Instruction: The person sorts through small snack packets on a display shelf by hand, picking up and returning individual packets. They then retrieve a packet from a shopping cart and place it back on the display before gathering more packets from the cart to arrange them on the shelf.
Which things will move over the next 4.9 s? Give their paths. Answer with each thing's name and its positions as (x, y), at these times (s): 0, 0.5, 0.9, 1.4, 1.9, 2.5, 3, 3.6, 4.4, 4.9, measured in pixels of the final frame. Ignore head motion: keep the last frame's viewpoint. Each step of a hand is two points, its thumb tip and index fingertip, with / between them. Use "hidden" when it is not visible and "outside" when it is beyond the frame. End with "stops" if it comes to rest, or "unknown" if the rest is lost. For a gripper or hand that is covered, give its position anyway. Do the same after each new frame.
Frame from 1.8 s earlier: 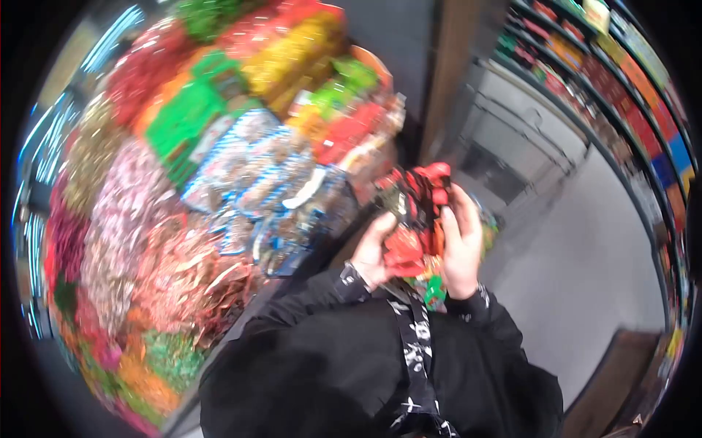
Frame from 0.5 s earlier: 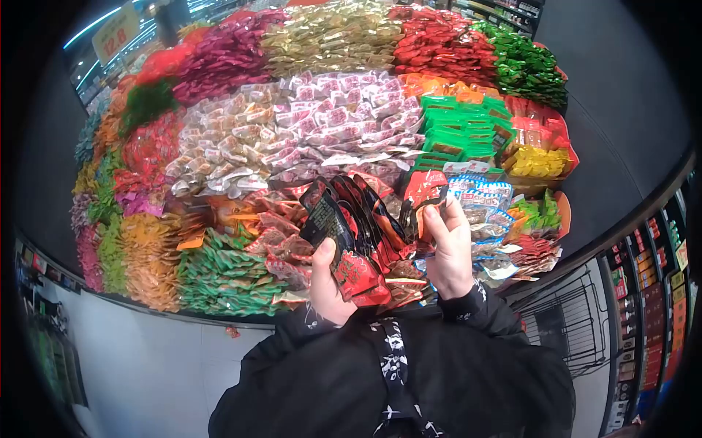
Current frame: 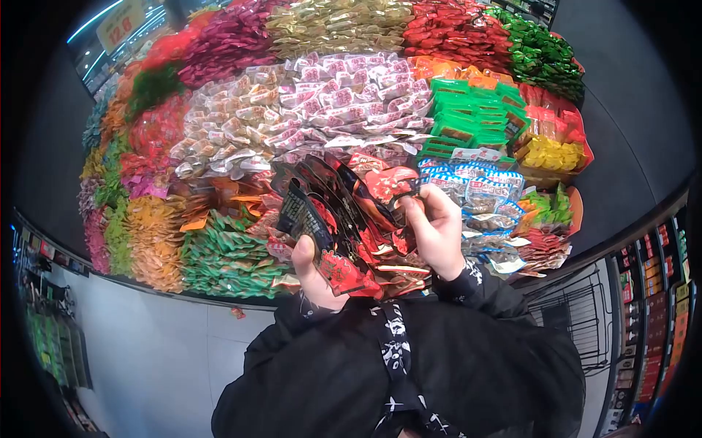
stack of red and black snack packets: (335, 224) (416, 210) (438, 205) (468, 165) (470, 81) (455, 74) (462, 69) (453, 79) (432, 66) (451, 75)
red and black snack packet: (389, 186) (453, 185) (473, 184) (495, 141) (503, 8) (473, 16) hidden hidden hidden hidden
red and black snack packet: hidden hidden hidden (466, 175) (468, 83) (453, 72) (462, 67) (456, 75) (486, 63) (476, 79)
left hand: (292, 237)/(338, 191) (386, 225)/(413, 176) (430, 222)/(443, 190) (473, 177)/(470, 155) (472, 77)/(476, 73) (451, 62)/(459, 66) (460, 59)/(469, 60) (461, 74)/(458, 72) (440, 64)/(441, 64) (448, 67)/(458, 68)
right hand: (403, 201)/(402, 204) (450, 206)/(441, 197) (464, 192)/(451, 178) (493, 146)/(481, 142) (515, 12)/(508, 5) (483, 20)/(469, 15) (490, 37)/(479, 34) (469, 92)/(475, 85) (498, 66)/(499, 55) (487, 73)/(485, 58)

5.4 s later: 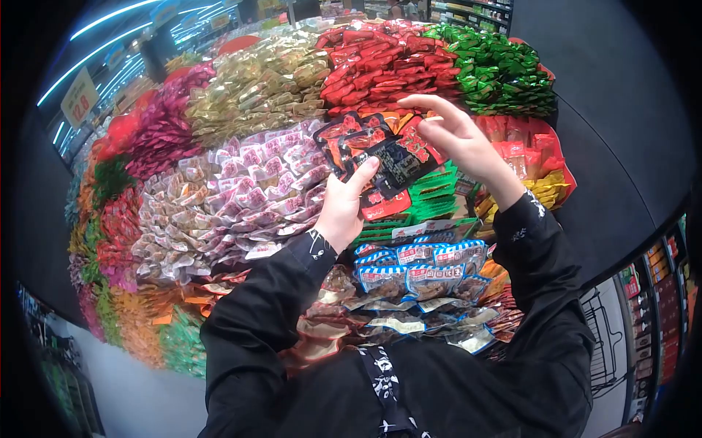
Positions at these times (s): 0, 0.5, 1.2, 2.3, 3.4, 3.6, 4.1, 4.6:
stack of red and black snack packets: (360, 159) (388, 184) (366, 173) (397, 129) (387, 125) stops
red and black snack packet: (404, 155) (397, 132) (390, 148) (418, 32) hidden hidden hidden hidden
red and black snack packet: hidden hidden hidden hidden (401, 117) (402, 119) (415, 103) (430, 124)
left hand: (372, 160)/(376, 150) (375, 159)/(393, 157) (377, 166)/(380, 157) (402, 134)/(403, 127) (397, 129)/(401, 127) (398, 131)/(402, 126) (392, 126)/(395, 130) (399, 131)/(401, 131)
right hand: (420, 133)/(402, 106) (415, 126)/(411, 125) (389, 146)/(392, 142) (429, 21)/(410, 9) (405, 114)/(419, 100) (405, 128)/(414, 108) (422, 123)/(426, 84) (431, 116)/(426, 97)

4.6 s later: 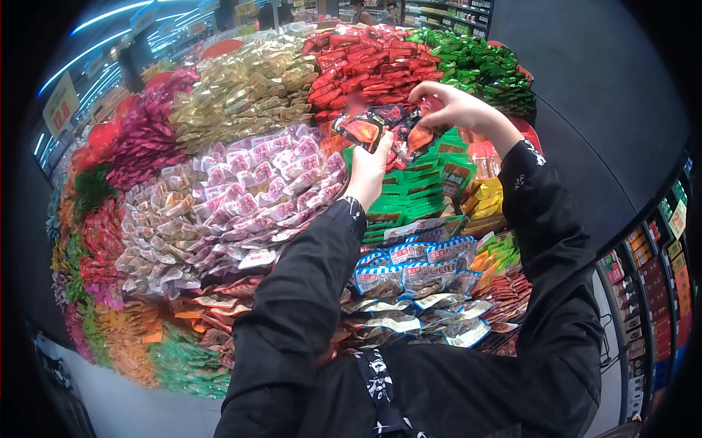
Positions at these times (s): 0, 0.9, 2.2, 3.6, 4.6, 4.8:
stack of red and black snack packets: (375, 129) (376, 132) (375, 131) (373, 133) (389, 133) (389, 132)
red and black snack packet: (420, 126) (406, 45) (398, 46) hidden hidden hidden
red and black snack packet: (360, 126) (359, 127) (360, 126) (366, 129) (383, 53) (380, 54)
left hand: (389, 133)/(391, 133) (386, 132)/(391, 138) (390, 136)/(391, 135) (404, 150)/(399, 146) (405, 146)/(388, 126) (404, 146)/(387, 126)
right hand: (422, 118)/(416, 100) (413, 29)/(406, 22) (401, 43)/(392, 39) (378, 138)/(395, 117) (391, 47)/(378, 47) (389, 55)/(377, 52)

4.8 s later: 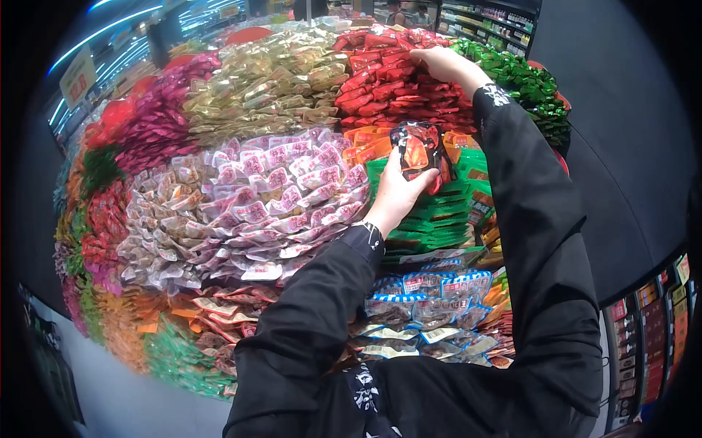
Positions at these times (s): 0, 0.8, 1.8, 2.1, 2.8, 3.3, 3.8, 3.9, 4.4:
stack of red and black snack packets: (420, 152) (414, 145) (423, 153) (423, 154) (424, 155) (423, 153) (417, 152) (405, 144) (413, 148)
red and black snack packet: (415, 151) (416, 136) (449, 55) (438, 50) (445, 60) (429, 53) hidden hidden hidden
left hand: (435, 170)/(419, 144) (400, 147)/(410, 140) (428, 165)/(422, 155) (428, 165)/(423, 154) (429, 166)/(424, 155) (427, 164)/(423, 155) (412, 164)/(414, 148) (414, 163)/(411, 144) (423, 164)/(388, 127)
right hand: (428, 64)/(415, 58) (418, 161)/(436, 126) (463, 46)/(451, 40) (446, 55)/(439, 53) (450, 64)/(442, 59) (430, 60)/(426, 49) (421, 105)/(436, 105) (414, 148)/(438, 139) (423, 156)/(435, 156)

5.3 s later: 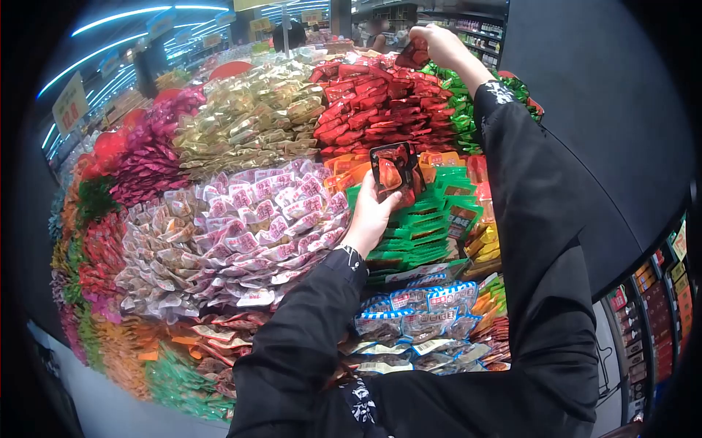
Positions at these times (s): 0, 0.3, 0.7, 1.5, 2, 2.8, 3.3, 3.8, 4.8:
red and black snack packet: (414, 54) (412, 63) (415, 69) hidden hidden hidden hidden hidden hidden
red and black snack packet: (391, 170) (391, 170) (392, 171) (376, 164) (398, 151) (393, 64) (380, 66) (392, 69) hidden
left hand: (402, 193)/(389, 164) (403, 196)/(389, 163) (403, 196)/(389, 165) (392, 185)/(371, 163) (400, 195)/(386, 165) (398, 193)/(382, 163) (398, 194)/(385, 163) (399, 195)/(388, 163) (395, 184)/(384, 167)
right hand: (427, 46)/(411, 38) (419, 57)/(406, 52) (421, 68)/(414, 62) (408, 130)/(416, 128) (402, 170)/(409, 158) (390, 51)/(388, 52) (384, 66)/(376, 59) (397, 63)/(387, 60) (413, 179)/(417, 179)

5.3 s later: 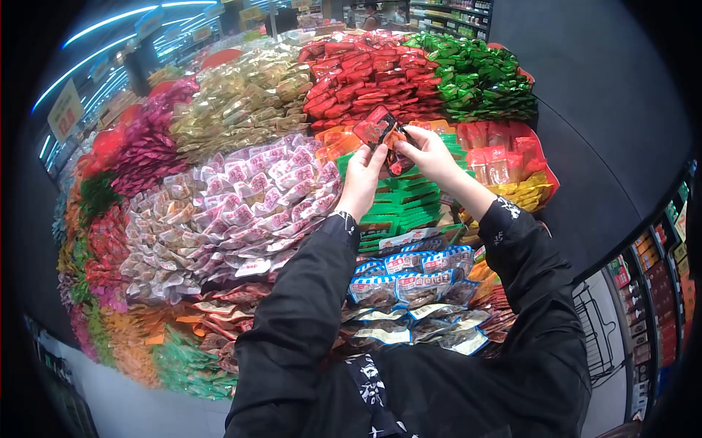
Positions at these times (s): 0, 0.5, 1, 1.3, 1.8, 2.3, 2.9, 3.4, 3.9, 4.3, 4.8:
stack of red and black snack packets: (383, 136) (383, 164) (380, 153) (378, 142) (387, 147) (415, 35) (418, 37) (411, 37) (414, 39) (403, 45) (391, 45)
left hand: (381, 146)/(386, 141) (379, 150)/(389, 148) (377, 146)/(386, 146) (386, 151)/(387, 146) (396, 159)/(395, 154) (394, 160)/(395, 155) (394, 161)/(398, 160) (394, 160)/(398, 160) unknown
right hand: (395, 146)/(388, 138) (380, 162)/(376, 171) (381, 149)/(391, 156) (378, 134)/(384, 146) (390, 131)/(390, 118) (423, 24)/(410, 14) (426, 26)/(414, 17) (420, 26)/(410, 17) (422, 37)/(408, 28) (412, 46)/(399, 38) (408, 51)/(398, 46)

